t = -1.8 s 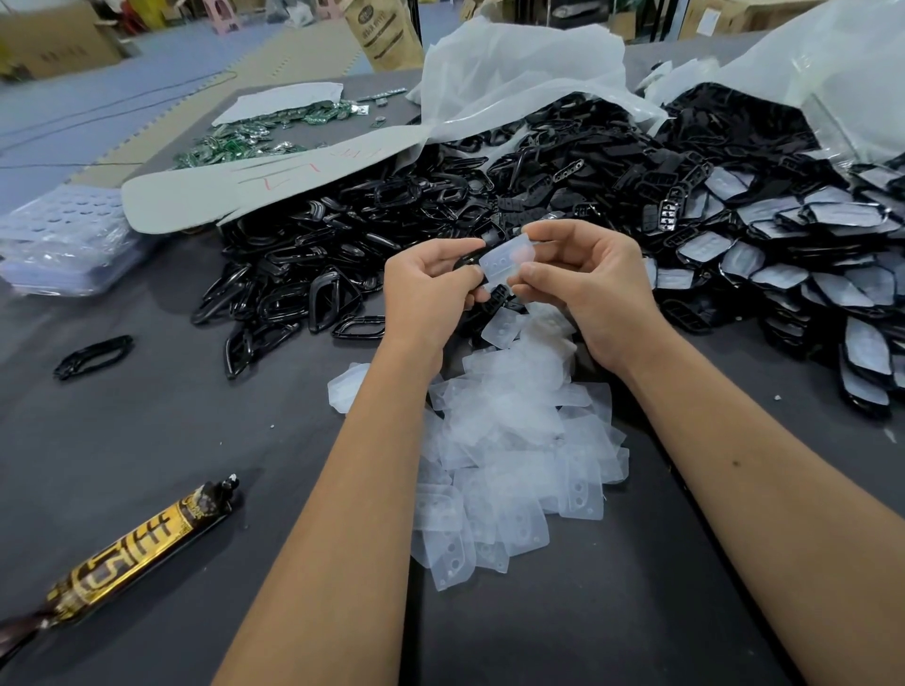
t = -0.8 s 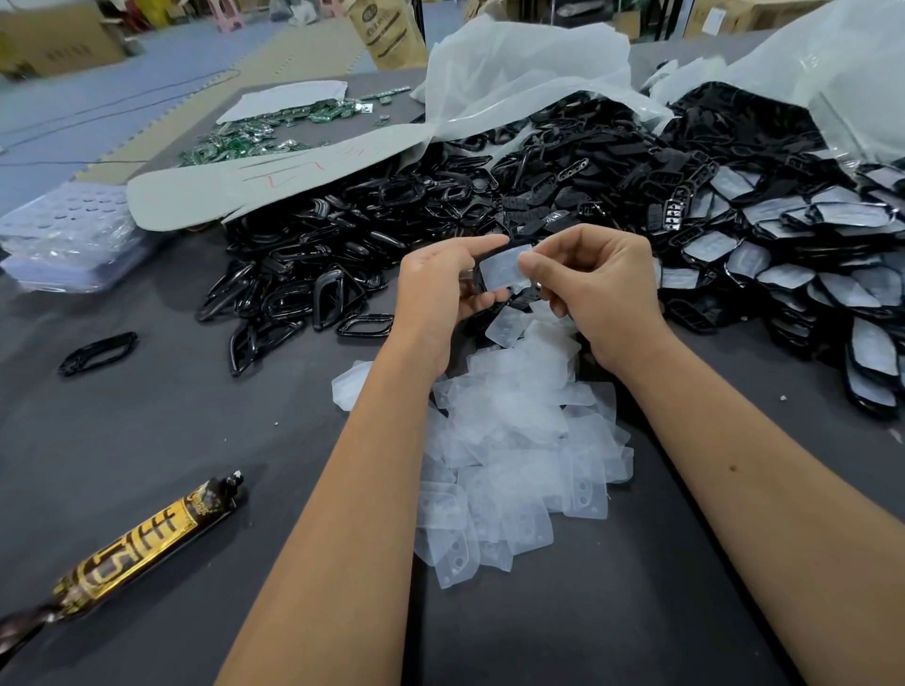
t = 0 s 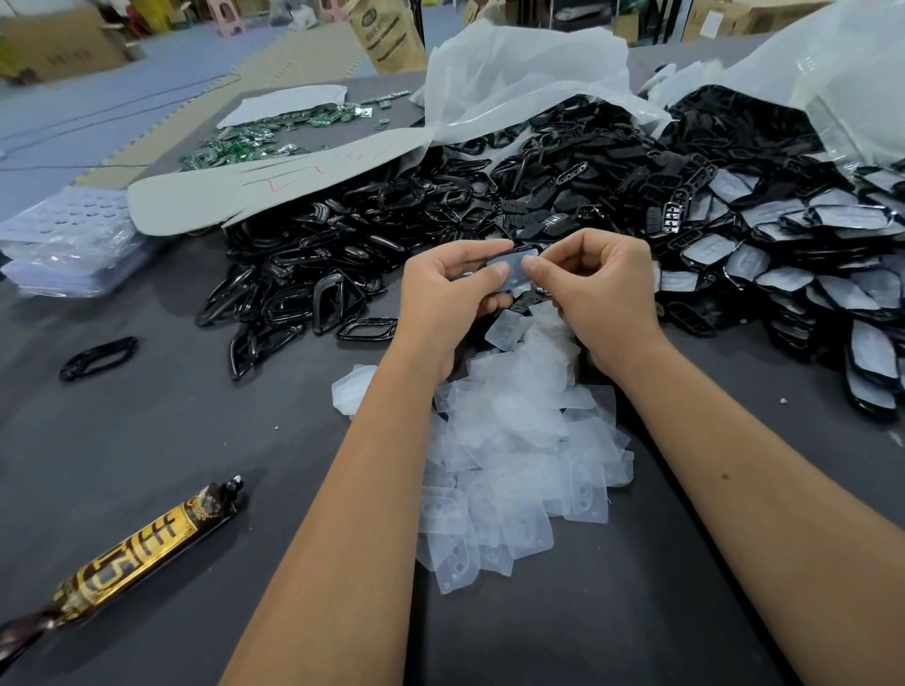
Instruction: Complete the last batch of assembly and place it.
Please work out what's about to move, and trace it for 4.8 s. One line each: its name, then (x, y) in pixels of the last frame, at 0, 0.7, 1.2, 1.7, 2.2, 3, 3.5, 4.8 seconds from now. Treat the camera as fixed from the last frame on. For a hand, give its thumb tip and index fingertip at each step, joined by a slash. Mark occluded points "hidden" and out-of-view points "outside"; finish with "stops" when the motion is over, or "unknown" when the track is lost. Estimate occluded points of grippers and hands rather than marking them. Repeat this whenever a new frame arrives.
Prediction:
translucent silicone pad: (513, 269) (514, 270) (522, 270) (515, 273) (489, 270) hidden hidden hidden
black key fob shell: (511, 266) (513, 268) (522, 267) (514, 272) (488, 276) (506, 250) (509, 245) (539, 238)
left hand: (500, 275)/(509, 250) (502, 271)/(512, 251) (506, 269)/(523, 250) (496, 273)/(513, 253) (466, 274)/(489, 265) (489, 254)/(506, 259) (498, 260)/(502, 254) (527, 252)/(535, 249)
right hand: (526, 259)/(539, 268) (524, 261)/(544, 258) (530, 264)/(543, 263) (532, 256)/(530, 269) (496, 287)/(493, 263) (530, 266)/(530, 239) (528, 267)/(528, 239) (560, 260)/(563, 240)

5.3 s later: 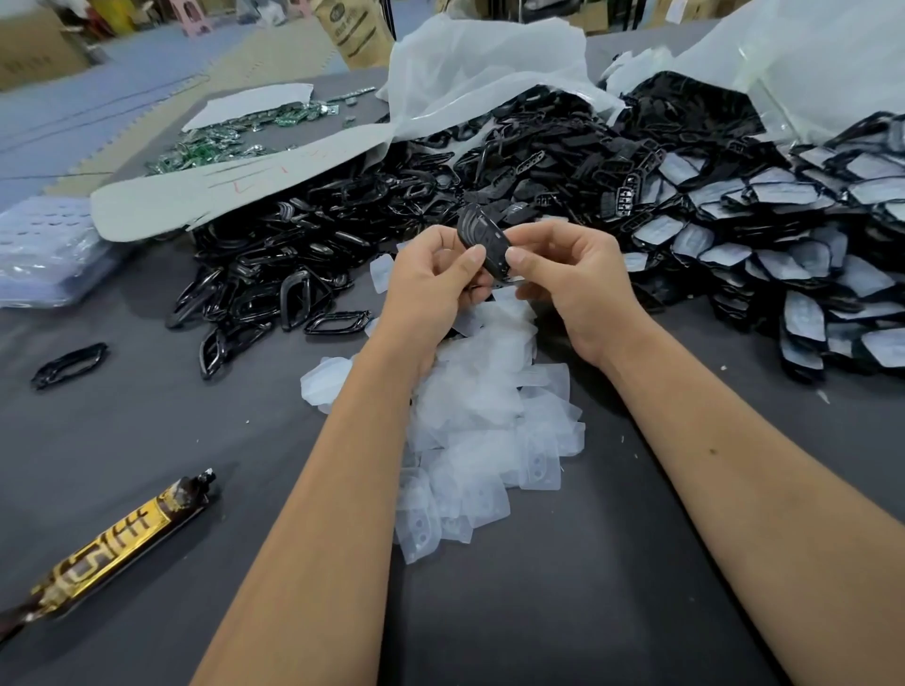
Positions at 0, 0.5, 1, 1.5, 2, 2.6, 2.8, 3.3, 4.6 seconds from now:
black key fob shell: (485, 240) (480, 241) (500, 239) (717, 217) (687, 213) hidden hidden hidden hidden
left hand: (475, 255)/(475, 261) (471, 255)/(469, 261) (487, 254)/(489, 251) (667, 263)/(701, 203) (657, 241)/(672, 222) (518, 256)/(519, 242) (530, 252)/(530, 237) (539, 244)/(541, 227) (382, 267)/(402, 261)
right hand: (510, 260)/(507, 247) (507, 263)/(504, 251) (521, 261)/(507, 234) (763, 216)/(731, 203) (712, 201)/(685, 201) (589, 230)/(579, 226) (566, 246)/(590, 229) (575, 239)/(589, 227) (478, 247)/(476, 254)

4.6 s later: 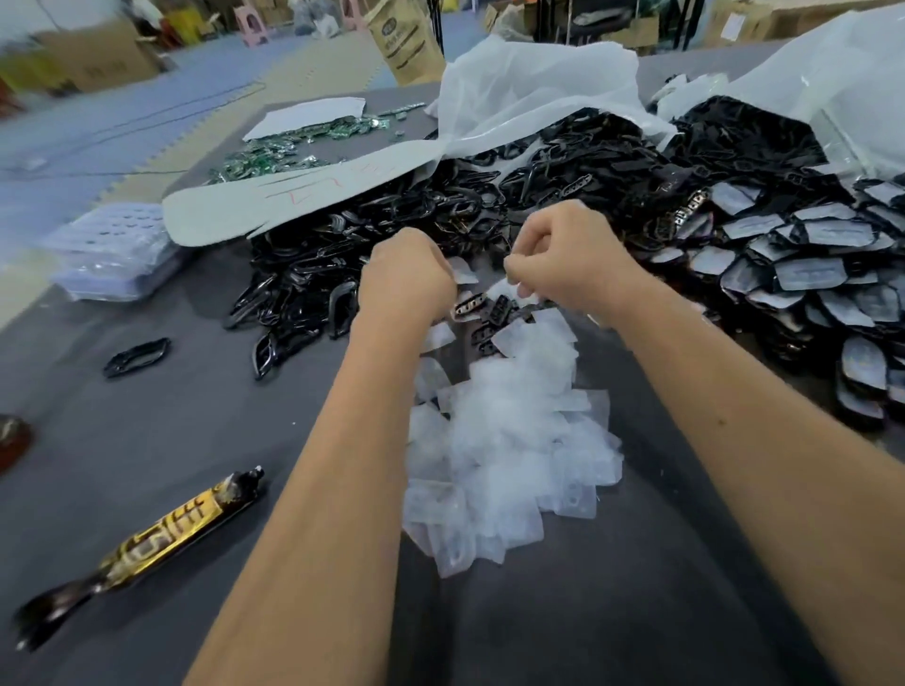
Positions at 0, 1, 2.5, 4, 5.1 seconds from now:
black key fob shell: hidden (489, 283) (521, 279) (474, 279) (496, 279)
black button insert: hidden (522, 278) (524, 279) (478, 278) (501, 278)
left hand: (428, 284)/(446, 278) (460, 275)/(468, 272) (505, 292)/(490, 277) (462, 286)/(452, 272) (480, 294)/(488, 269)
right hand: (523, 270)/(520, 276) (524, 262)/(524, 281) (523, 277)/(556, 257) (470, 344)/(533, 336) (556, 250)/(577, 272)

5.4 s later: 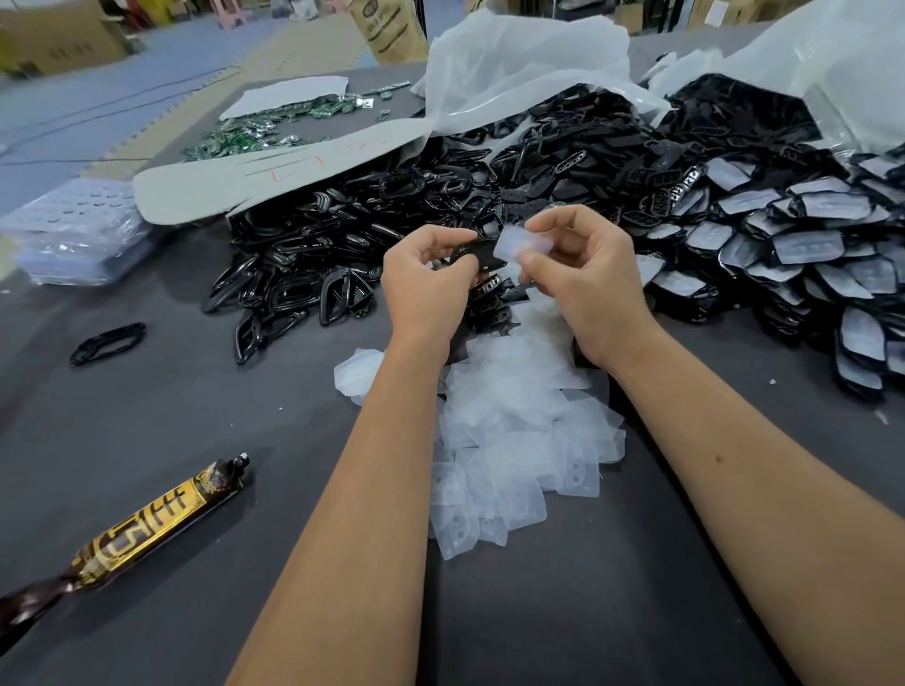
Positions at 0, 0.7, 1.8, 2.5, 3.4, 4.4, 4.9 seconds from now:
black key fob shell: (478, 255) (480, 253) (502, 251) (507, 256) stops
translucent silicone pad: (522, 245) (510, 253) (507, 255) (510, 258) (508, 258) (514, 260) (515, 262)
left hand: (468, 272)/(476, 243) (485, 267)/(490, 239) (491, 266)/(491, 236) (488, 263)/(495, 241) (491, 262)/(491, 249) (503, 266)/(494, 257) (504, 260)/(497, 255)
right hand: (524, 261)/(531, 240) (520, 249)/(536, 256) (528, 243)/(534, 256) (525, 247)/(537, 257) (520, 247)/(540, 258) (533, 246)/(532, 250) (537, 252)/(535, 252)

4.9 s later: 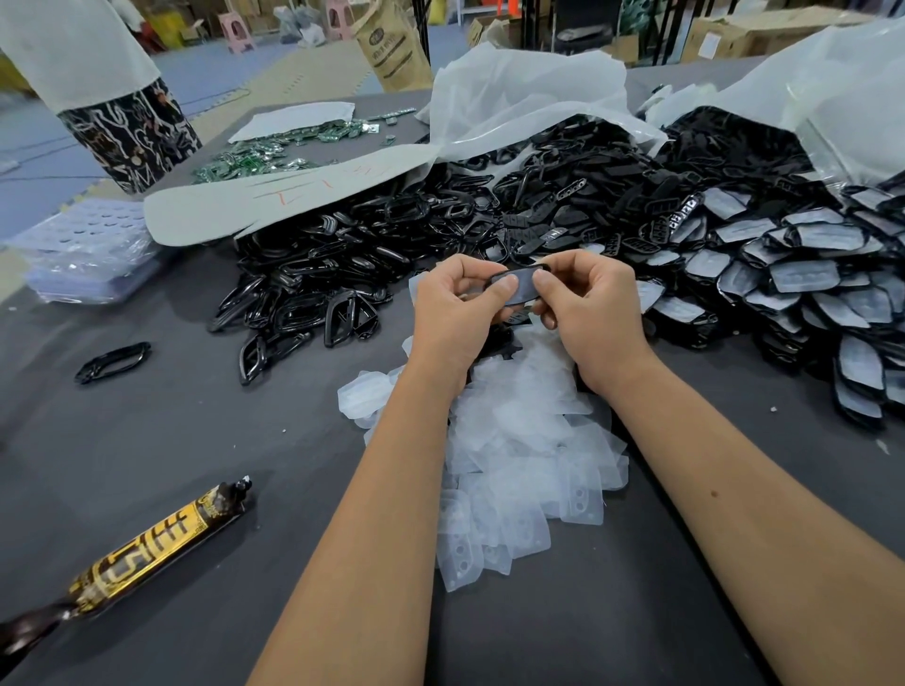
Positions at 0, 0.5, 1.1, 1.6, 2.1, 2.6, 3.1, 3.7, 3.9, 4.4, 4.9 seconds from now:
black key fob shell: (516, 284) (517, 285) (515, 285) (497, 281) (505, 258) (504, 257) (510, 250) (519, 252) (519, 251) (526, 255) (525, 259)
black button insert: hidden hidden hidden hidden (508, 260) (506, 258) (513, 253) (522, 254) (522, 252) (529, 257) (527, 260)
translucent silicone pad: (518, 287) (517, 286) (515, 286) (496, 275) hidden hidden hidden hidden hidden hidden hidden
left hand: (507, 285)/(500, 280) (512, 296)/(503, 285) (505, 294)/(504, 278) (475, 263)/(487, 269) (495, 263)/(495, 262) (490, 258)/(495, 264) (500, 257)/(504, 272) (513, 276)/(513, 278) (511, 275)/(514, 274) (518, 281)/(511, 284) (519, 282)/(519, 282)
right hand: (539, 278)/(537, 278) (527, 282)/(530, 276) (537, 280)/(526, 272) (503, 292)/(502, 272) (528, 275)/(520, 252) (528, 274)/(524, 251) (525, 276)/(534, 253) (537, 280)/(535, 247) (537, 277)/(537, 247) (541, 273)/(544, 244) (540, 275)/(546, 247)

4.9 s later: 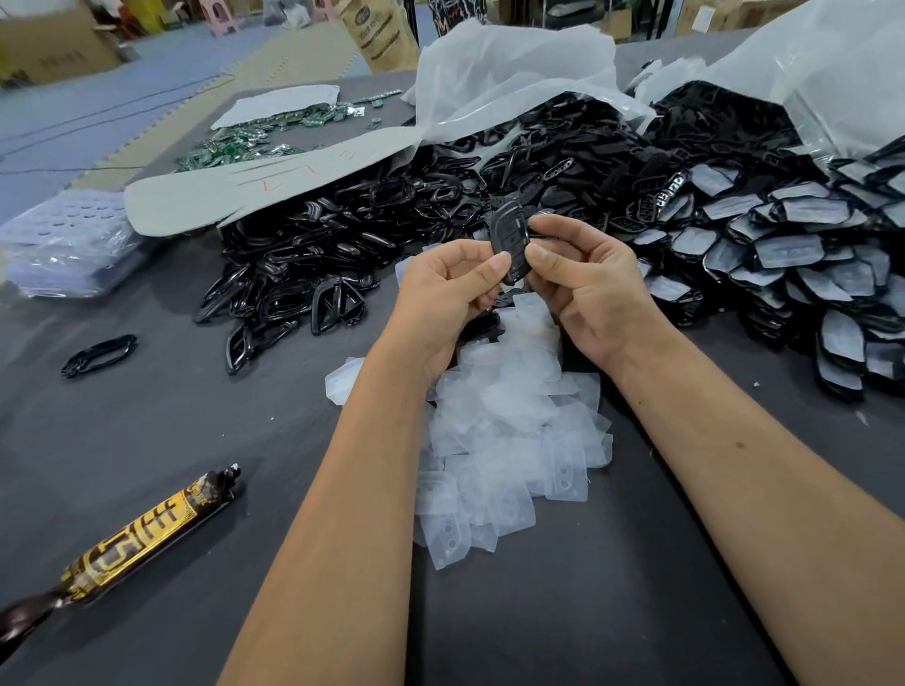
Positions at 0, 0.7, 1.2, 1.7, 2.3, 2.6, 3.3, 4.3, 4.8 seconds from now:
black key fob shell: (509, 240) (809, 214) (789, 210) hidden hidden hidden hidden hidden hidden
black key fob shell: hidden hidden hidden hidden hidden hidden (433, 232) (490, 262) (494, 260)
black button insert: hidden hidden hidden hidden (582, 199) (538, 218) (532, 242) (516, 250) (504, 262)
left hand: (504, 264)/(504, 264) (772, 237)/(796, 206) (739, 233)/(757, 222) (559, 250)/(573, 248) (471, 232)/(483, 213) (470, 234)/(468, 211) (415, 250)/(435, 212) (452, 267)/(455, 259) (465, 265)/(480, 254)
right hand: (525, 256)/(530, 228) (869, 222)/(822, 201) (858, 201)/(797, 199) (641, 222)/(629, 213) (595, 201)/(584, 195) (543, 228)/(547, 218) (535, 276)/(519, 222) (531, 245)/(540, 248) (518, 252)/(524, 253)

